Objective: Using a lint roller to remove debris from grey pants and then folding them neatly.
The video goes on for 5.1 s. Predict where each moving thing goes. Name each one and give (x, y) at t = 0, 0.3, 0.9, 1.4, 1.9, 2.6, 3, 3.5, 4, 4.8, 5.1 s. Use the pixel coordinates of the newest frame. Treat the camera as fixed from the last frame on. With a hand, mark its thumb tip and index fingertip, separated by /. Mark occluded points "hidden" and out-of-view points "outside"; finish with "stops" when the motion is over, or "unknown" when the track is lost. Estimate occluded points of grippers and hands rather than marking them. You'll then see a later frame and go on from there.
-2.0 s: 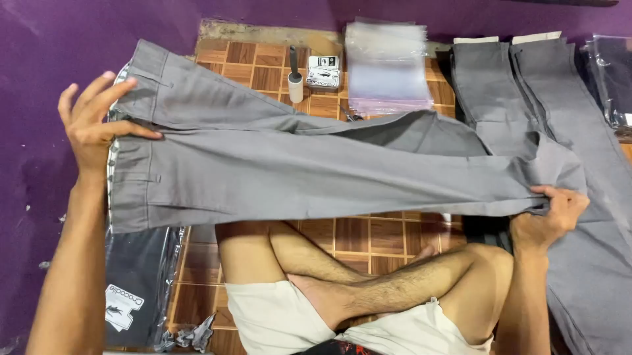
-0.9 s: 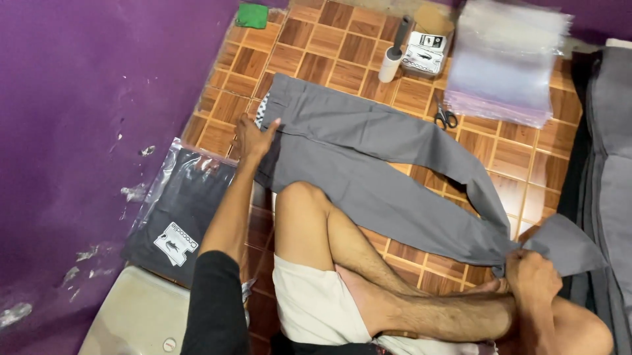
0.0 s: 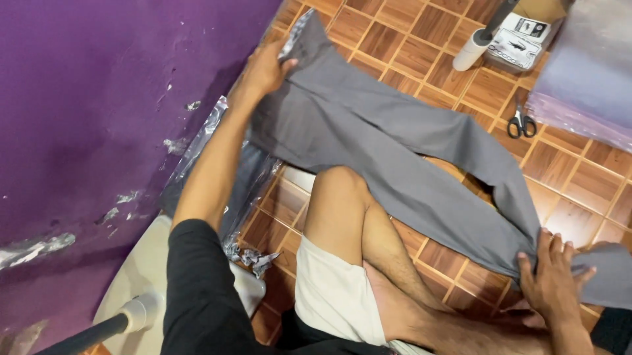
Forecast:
grey pants: (405, 158) (394, 177) (380, 178) (415, 171) (389, 165) (399, 164) (392, 155) (391, 144) stops
white lint roller with grey handle: (480, 39) (480, 39) (480, 39) (480, 39) (480, 39) (480, 39) (480, 39) (480, 39) (480, 39) (510, 105) (470, 240)
left hand: (289, 65)/(286, 38) (284, 113)/(288, 86) (345, 135)/(343, 100) (349, 136)/(354, 97) (382, 142)/(389, 108) (324, 151)/(314, 123) (322, 155)/(305, 119) (425, 221)/(451, 177) (436, 225)/(457, 175) (431, 214)/(453, 167) (441, 222)/(455, 179)
right hand: (524, 254)/(548, 232) (541, 255)/(547, 243) (518, 250)/(516, 248) outside (560, 239)/(598, 228) (594, 255)/(602, 255) (598, 250)/(621, 247) (511, 251)/(574, 236) (484, 123)/(515, 68) (508, 142)/(517, 127) (454, 269)/(454, 267)

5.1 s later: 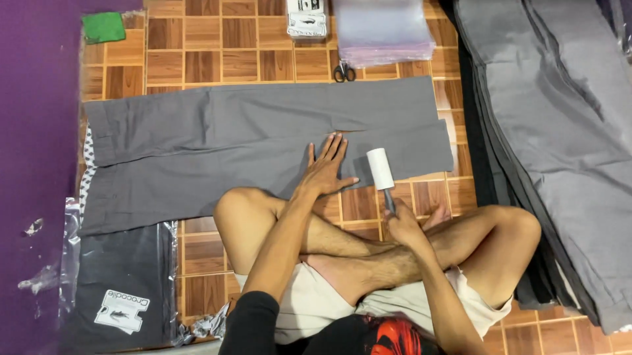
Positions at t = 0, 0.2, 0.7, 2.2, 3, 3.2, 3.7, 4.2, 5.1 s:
white lint roller with grey handle: (383, 181) (364, 183) (376, 178) (354, 160) (444, 143) (468, 137) (514, 122) (453, 123) (391, 123)
left hand: (355, 181)/(344, 141) (355, 186)/(346, 139) (358, 189)/(345, 138) (357, 187)/(340, 139) (357, 186)/(343, 136) (359, 184)/(345, 135) (427, 191)/(427, 158) (374, 155)/(372, 124) (349, 155)/(345, 131)
right hand: (386, 211)/(385, 209) (365, 208)/(367, 208) (385, 206)/(389, 204) (357, 183)/(364, 189) (441, 169)/(447, 173) (465, 165)/(470, 169) (502, 147)/(500, 151) (454, 149)/(456, 146) (394, 149)/(399, 150)

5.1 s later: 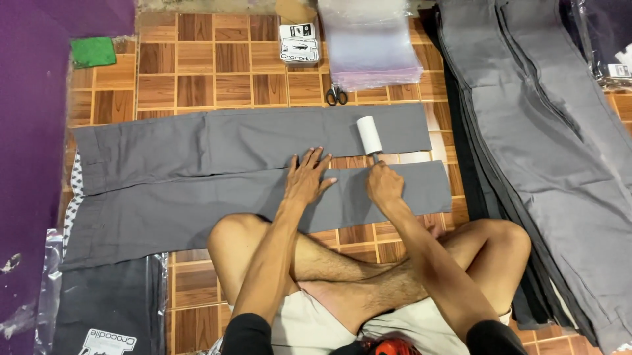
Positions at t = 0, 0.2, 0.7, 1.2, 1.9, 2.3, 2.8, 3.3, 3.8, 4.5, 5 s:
grey pants: (257, 173) (257, 173) (257, 173) (257, 173) (257, 173) (257, 173) (252, 172) (255, 170) (274, 167) (362, 164) (343, 162)
white lint roller with grey handle: (372, 147) (400, 141) (437, 132) (368, 121) (436, 120) (437, 146) (438, 138) (423, 136) (455, 111) (512, 124) (393, 154)
left hand: (334, 180)/(329, 156) (338, 181)/(331, 157) (344, 179)/(336, 155) (344, 179)/(334, 154) (343, 185)/(336, 152) (344, 183)/(338, 152) (336, 178)/(331, 167) (331, 168)/(331, 147) (347, 168)/(342, 145) (397, 172)/(392, 146) (291, 188)/(287, 151)
right hand: (376, 172)/(381, 173) (402, 165)/(406, 168) (439, 154)/(442, 159) (370, 143)/(376, 150) (435, 144)/(442, 146) (443, 166)/(456, 165) (442, 154)/(445, 150) (430, 148)/(435, 143) (455, 128)/(457, 127) (519, 141)/(542, 121) (399, 170)/(401, 168)

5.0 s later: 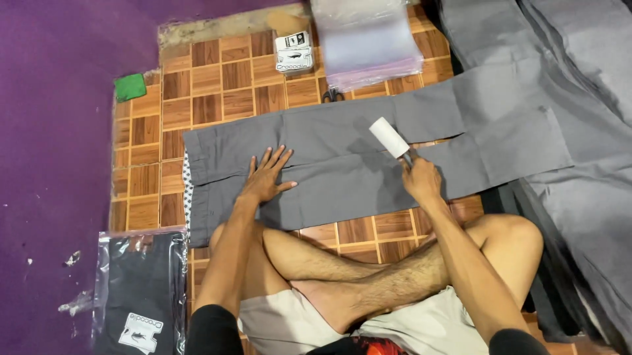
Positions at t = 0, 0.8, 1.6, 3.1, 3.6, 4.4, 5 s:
white lint roller with grey handle: (397, 147) (415, 161) (408, 165) (303, 192) (323, 186) (449, 175) (307, 212)
left hand: (294, 186)/(290, 152) (276, 162)/(271, 138) (268, 156)/(277, 160) (288, 164)/(285, 161) (282, 168)/(281, 164) (284, 165)/(284, 162) (298, 221)/(291, 168)
right hand: (403, 162)/(408, 161) (412, 175)/(413, 184) (403, 178)/(411, 183) (302, 217)/(306, 217) (322, 208)/(329, 213) (434, 195)/(438, 195) (311, 236)/(319, 231)

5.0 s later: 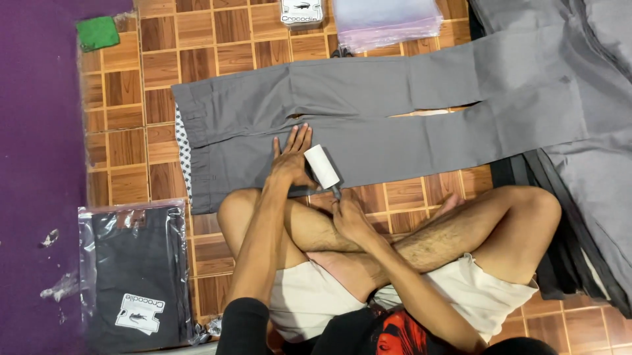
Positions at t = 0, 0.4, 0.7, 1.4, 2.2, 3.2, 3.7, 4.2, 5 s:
white lint roller with grey handle: (327, 177) (339, 176) (367, 164) (454, 137) (348, 182) (445, 156) (395, 167) (400, 168) (393, 78)
left hand: (317, 187)/(308, 130) (320, 190)/(311, 130) (322, 189)/(312, 129) (322, 189)/(313, 128) (318, 188)/(310, 127) (325, 165)/(315, 127) (297, 138)/(301, 124) (301, 144)/(299, 124) (304, 145)/(295, 93)
right hand: (333, 203)/(339, 198) (347, 205)/(353, 202) (371, 196)/(375, 194) (455, 165)/(455, 171) (359, 211)/(364, 200) (429, 180)/(439, 176) (393, 184)/(399, 171) (400, 186)/(398, 195) (395, 93)/(402, 81)

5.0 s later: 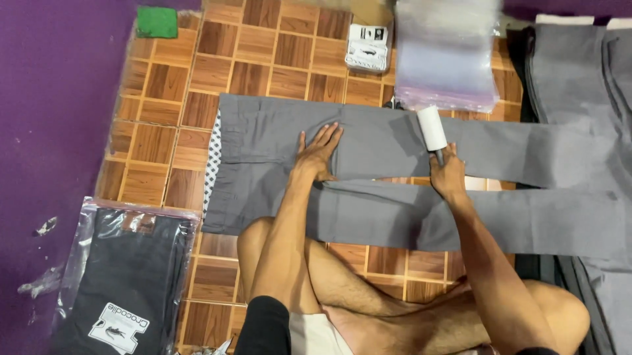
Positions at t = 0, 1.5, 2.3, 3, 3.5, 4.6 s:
white lint roller with grey handle: (434, 141) (427, 151) (504, 156) (374, 139) (467, 140) (330, 128)
left hand: (332, 182)/(338, 129) (344, 183)/(341, 130) (346, 172)/(344, 130) (341, 178)/(335, 126) (341, 177)/(333, 125) (225, 151)/(217, 143)
right hand: (433, 156)/(442, 145) (428, 178)/(436, 174) (472, 171)/(482, 174) (375, 164)/(381, 162) (458, 165)/(466, 163) (346, 135)/(348, 132)

